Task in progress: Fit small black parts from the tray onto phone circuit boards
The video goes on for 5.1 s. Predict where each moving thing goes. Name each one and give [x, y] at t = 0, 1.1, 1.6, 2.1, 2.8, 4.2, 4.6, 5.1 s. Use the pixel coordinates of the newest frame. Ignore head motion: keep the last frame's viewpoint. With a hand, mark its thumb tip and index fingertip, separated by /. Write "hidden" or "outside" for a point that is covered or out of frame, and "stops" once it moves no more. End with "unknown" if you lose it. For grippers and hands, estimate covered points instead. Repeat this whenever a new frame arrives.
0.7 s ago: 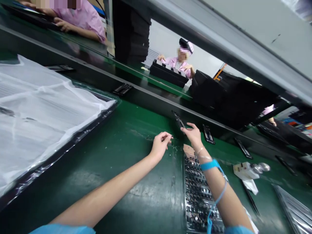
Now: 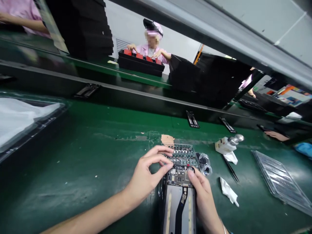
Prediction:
open phone with circuit board: [179, 205] [178, 204] [175, 205] [172, 206] [167, 178] [174, 161] [157, 118] [159, 117]
left hand: [172, 165]/[174, 171] [172, 182]/[175, 180] [178, 188]/[178, 179] [178, 180]/[175, 184] [181, 201]/[185, 164] [164, 158]/[168, 153] [151, 123]/[149, 112] [155, 134]/[158, 128]
right hand: [188, 171]/[182, 167] [182, 177]/[178, 180] [181, 176]/[182, 181] [180, 180]/[183, 188] [190, 171]/[190, 172] [197, 165]/[197, 155] [182, 175]/[180, 174] [182, 174]/[180, 175]

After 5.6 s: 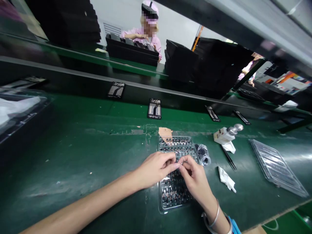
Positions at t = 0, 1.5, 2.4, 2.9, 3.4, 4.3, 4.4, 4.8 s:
white wiping cloth: [226, 179] [226, 179] [226, 179] [226, 179] [226, 179] [238, 139] [240, 135] [235, 130]
small black part: [178, 163] [172, 168] [174, 166] [176, 164] [177, 166] [174, 165] stops
right hand: [179, 165]/[179, 168] [207, 165]/[208, 166] [182, 176]/[177, 166] [184, 172]/[179, 164] [183, 174]/[178, 168] [239, 142]/[238, 139] [239, 135]/[239, 131] [233, 134]/[232, 130]

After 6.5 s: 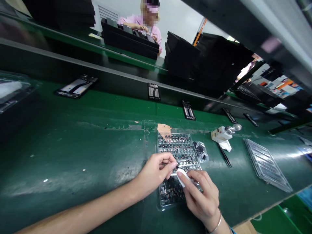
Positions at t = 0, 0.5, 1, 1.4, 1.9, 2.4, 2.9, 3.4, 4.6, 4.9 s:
open phone with circuit board: [154, 92] [154, 92] [154, 92] [158, 87] [167, 129] [194, 194] [186, 192] [189, 190] [169, 193] [175, 179]
white wiping cloth: [182, 176] [214, 175] hidden hidden hidden [217, 180] stops
small black part: [177, 166] [176, 163] [143, 125] [145, 123] [158, 126] [176, 150] [178, 161] hidden hidden hidden
left hand: [178, 164]/[175, 171] [175, 160]/[174, 168] [143, 121]/[144, 127] [144, 121]/[145, 126] [157, 123]/[158, 129] [177, 153]/[176, 159] [172, 160]/[177, 163] [175, 161]/[180, 159] [176, 168]/[173, 168] [184, 176]/[180, 149]
right hand: [189, 181]/[180, 173] [215, 170]/[218, 164] [164, 100]/[168, 98] [161, 94]/[165, 92] [181, 152]/[188, 136] [193, 159]/[185, 150] [184, 165]/[175, 158] [187, 163]/[180, 156] [179, 169]/[181, 177] [189, 161]/[191, 169]

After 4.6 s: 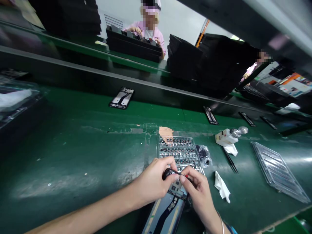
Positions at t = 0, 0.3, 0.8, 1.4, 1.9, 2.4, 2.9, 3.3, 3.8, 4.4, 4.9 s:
open phone with circuit board: [167, 205] [173, 191] [188, 186] [186, 187] [193, 193] hidden [186, 110] [200, 114] stops
small black part: hidden hidden hidden hidden hidden hidden hidden hidden [190, 150] [175, 168] [175, 169]
left hand: [177, 174]/[174, 174] [185, 183]/[181, 154] [174, 171]/[198, 179] [171, 168]/[191, 181] [172, 172]/[193, 190] [171, 147]/[162, 130] [172, 154]/[169, 136] [171, 156]/[172, 144] [171, 156]/[172, 145] [178, 166]/[173, 176] [177, 168]/[174, 175]
right hand: [180, 175]/[183, 184] [191, 167]/[193, 176] [199, 170]/[196, 171] [196, 168]/[196, 171] [203, 167]/[204, 182] [169, 206]/[175, 170] [190, 113]/[190, 113] [191, 150]/[192, 151] [194, 152]/[191, 154] [176, 169]/[179, 172] [196, 166]/[197, 168]

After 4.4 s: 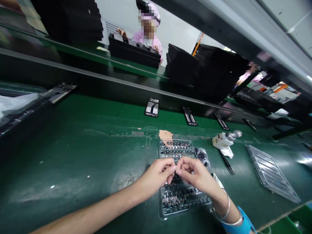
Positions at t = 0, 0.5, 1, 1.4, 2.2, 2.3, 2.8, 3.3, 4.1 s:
small black part: [176, 169] [175, 171] [177, 172] [177, 175] [177, 174] [177, 174] [178, 174] [176, 168] [171, 154]
left hand: [178, 167]/[174, 177] [177, 169]/[175, 177] [177, 171]/[174, 178] [179, 173]/[176, 179] [178, 172]/[176, 179] [178, 172]/[176, 180] [179, 173]/[176, 179] [179, 165]/[175, 174] [171, 152]/[172, 159]
right hand: [177, 170]/[179, 173] [195, 167]/[196, 170] [204, 168]/[204, 168] [199, 170]/[198, 171] [206, 166]/[205, 166] [206, 166]/[206, 166] [184, 181]/[180, 178] [186, 159]/[183, 147] unknown

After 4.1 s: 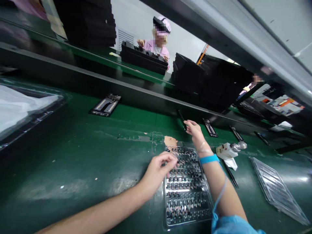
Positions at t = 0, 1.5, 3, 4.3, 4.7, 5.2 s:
open phone with circuit board: hidden [195, 209] [188, 185] [178, 201] [178, 199] [175, 201]
left hand: [178, 161]/[178, 167] [182, 194]/[197, 190] [190, 203]/[197, 166] [184, 176]/[207, 205] stops

